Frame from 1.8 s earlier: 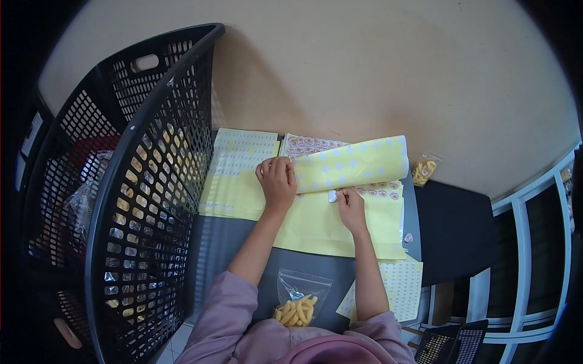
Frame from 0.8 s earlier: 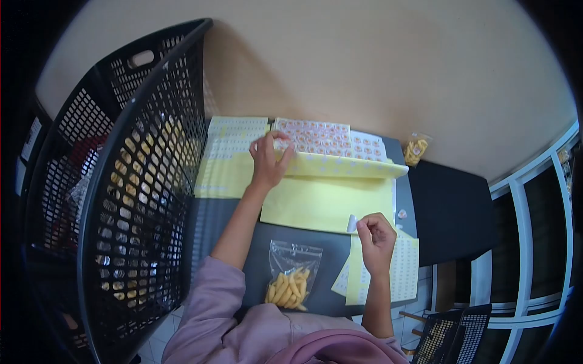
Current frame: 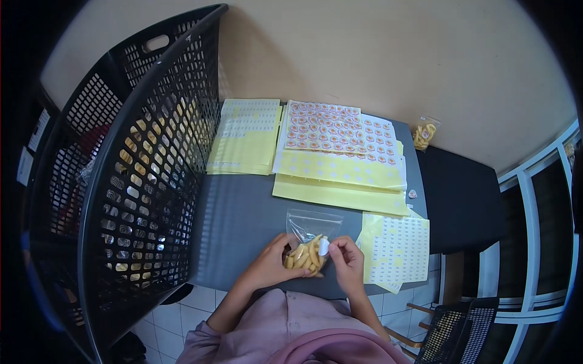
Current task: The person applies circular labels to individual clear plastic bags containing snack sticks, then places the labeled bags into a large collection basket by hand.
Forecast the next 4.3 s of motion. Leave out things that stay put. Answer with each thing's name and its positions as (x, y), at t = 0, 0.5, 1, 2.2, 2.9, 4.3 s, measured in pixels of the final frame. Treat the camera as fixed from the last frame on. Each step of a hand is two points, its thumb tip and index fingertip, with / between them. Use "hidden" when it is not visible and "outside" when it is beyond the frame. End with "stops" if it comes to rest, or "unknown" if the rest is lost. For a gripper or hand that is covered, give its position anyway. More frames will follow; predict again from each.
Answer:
clear bag of yellow snack sticks: (308, 249) (334, 208) (333, 209) (328, 202) (339, 212) (351, 223)
round red and white sticker: (323, 247) (355, 222) (345, 221) (335, 211) (338, 220) hidden
left hand: (309, 271)/(298, 235) (340, 224)/(337, 199) (337, 227)/(331, 197) (335, 222)/(327, 192) (336, 223)/(336, 202) (347, 228)/(345, 198)
right hand: (331, 247)/(328, 249) (355, 231)/(358, 233) (343, 228)/(344, 229) (335, 223)/(339, 219) (341, 219)/(359, 199) (386, 249)/(400, 236)

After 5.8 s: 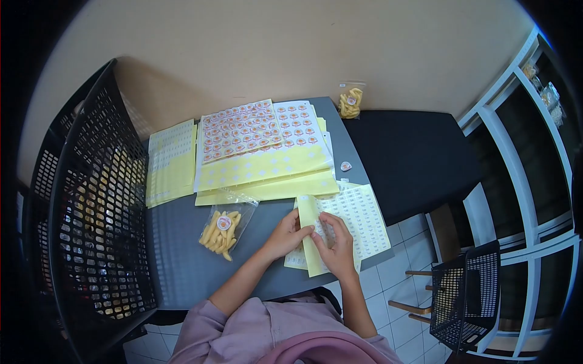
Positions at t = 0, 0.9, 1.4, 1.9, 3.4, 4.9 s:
clear bag of yellow snack sticks: (225, 227) (225, 227) (235, 235) (244, 239) (268, 234) (354, 107)
round red and white sticker: (224, 223) (224, 223) (253, 240) (271, 248) hidden (353, 112)
small white label: hidden (329, 227) (274, 225) (263, 216) (284, 203) (340, 93)
left hand: (313, 227)/(314, 213) (236, 223)/(209, 191) (249, 249)/(238, 216) (270, 257)/(256, 214) (281, 258)/(277, 218) (252, 274)/(240, 267)
right hand: (313, 235)/(322, 217) (330, 233)/(328, 232) (279, 229)/(279, 224) (269, 219)/(268, 218) (276, 219)/(302, 194) (350, 116)/(355, 110)

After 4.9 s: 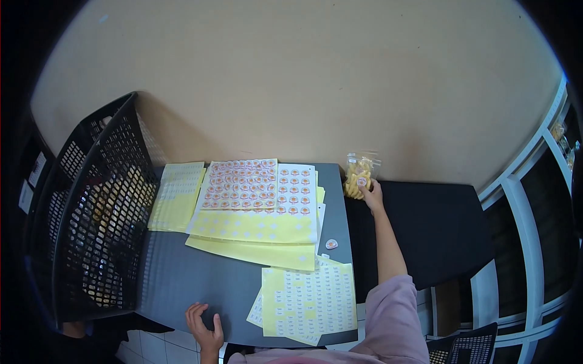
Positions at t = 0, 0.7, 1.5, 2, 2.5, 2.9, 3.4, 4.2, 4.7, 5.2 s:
clear bag of yellow snack sticks: hidden hidden (86, 295) (86, 295) (86, 295) (91, 298) (97, 296) (75, 87) (204, 274) (208, 274)
large black plastic basket: (96, 214) (96, 214) (96, 214) (83, 247) (78, 238) (76, 236) (75, 237) (84, 230) stops
right hand: (357, 186)/(365, 179) (376, 198)/(389, 186) (54, 261)/(44, 234) (53, 273)/(56, 247) (52, 270)/(58, 249) (51, 269)/(59, 249) (53, 271)/(60, 250) (110, 255)/(111, 225) (230, 245)/(228, 238) (227, 249)/(227, 247)

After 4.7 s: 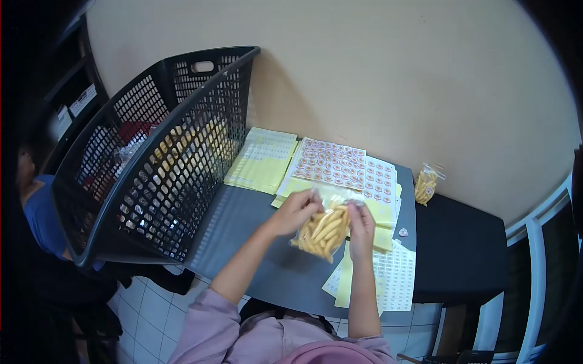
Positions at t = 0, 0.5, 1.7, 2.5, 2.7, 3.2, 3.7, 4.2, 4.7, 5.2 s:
clear bag of yellow snack sticks: (324, 227) (315, 234) (313, 240) (314, 241) (313, 241) (315, 238) stops
left hand: (317, 208)/(317, 211) (318, 215)/(321, 213) (319, 219)/(314, 197) (321, 219)/(311, 202) (320, 219)/(307, 202) (320, 219)/(309, 196) (316, 216)/(309, 193) (309, 212)/(309, 186) (314, 216)/(313, 188) (308, 205)/(302, 183)
right hand: (352, 206)/(346, 201) (330, 213)/(329, 212) (325, 219)/(325, 219) (328, 221)/(329, 221) (326, 219)/(327, 219) (328, 223)/(330, 221) (332, 221)/(333, 219) (340, 220)/(337, 219) (338, 221)/(337, 219) (344, 218)/(351, 200)

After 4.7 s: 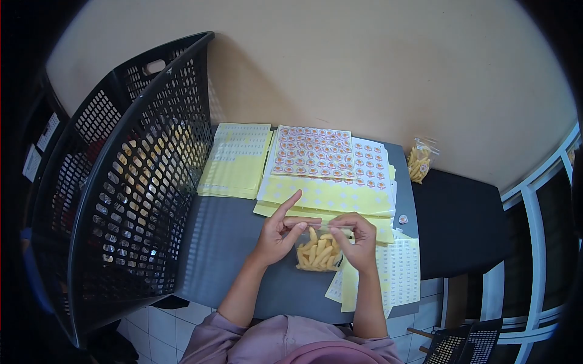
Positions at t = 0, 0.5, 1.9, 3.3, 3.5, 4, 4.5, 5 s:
clear bag of yellow snack sticks: (319, 248) (313, 246) (305, 245) (312, 243) (317, 243) (334, 229) (344, 232) (346, 228)
small white label: hidden hidden hidden (374, 265) (377, 262) (368, 249) (336, 240) (328, 237)
left hand: (305, 225)/(298, 192) (296, 213)/(284, 186) (364, 274)/(366, 259) (309, 237)/(289, 230) (312, 241)/(296, 227) (335, 246)/(328, 225) (343, 255)/(338, 226) (341, 258)/(335, 225)
right hand: (333, 227)/(332, 224) (340, 222)/(345, 198) (359, 283)/(375, 266) (374, 267)/(373, 266) (375, 267)/(375, 263) (369, 249)/(371, 249) (334, 244)/(337, 250) (326, 239)/(331, 242)

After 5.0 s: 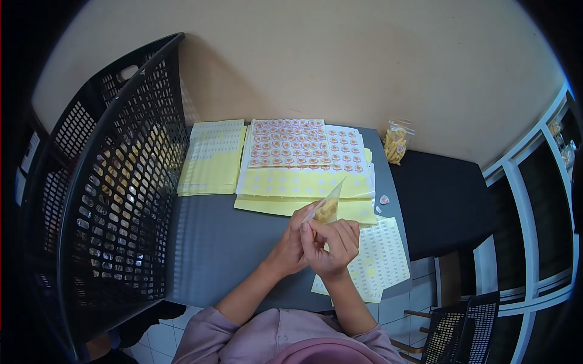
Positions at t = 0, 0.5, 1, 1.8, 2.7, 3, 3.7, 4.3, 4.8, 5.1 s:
clear bag of yellow snack sticks: (325, 210) (322, 212) (329, 218) (310, 255) (308, 260) stops
large yellow-backed sheets of round stickers: (305, 167) (305, 167) (305, 167) (302, 166) (310, 139) (308, 141) (317, 152) (310, 147) (314, 144) (312, 156)
small white label: (307, 219) (307, 214) (317, 221) (321, 222) hidden hidden hidden hidden hidden hidden
round red and white sticker: hidden hidden hidden hidden (264, 158) hidden hidden hidden (274, 161) (325, 205)
left hand: (325, 241)/(314, 206) (327, 244)/(311, 204) (324, 248)/(311, 210) (317, 250)/(317, 215) (253, 155)/(271, 135) (249, 163)/(264, 139) (255, 165)/(261, 141) (253, 166)/(261, 141) (252, 165)/(259, 143) (238, 191)/(236, 183)
right hand: (306, 222)/(311, 224) (300, 229)/(308, 216) (282, 248)/(284, 235) (322, 189)/(319, 178) (277, 175)/(275, 169) (263, 167)/(263, 159) (267, 162)/(271, 158) (269, 158)/(270, 154) (273, 168)/(276, 170) (329, 212)/(331, 210)

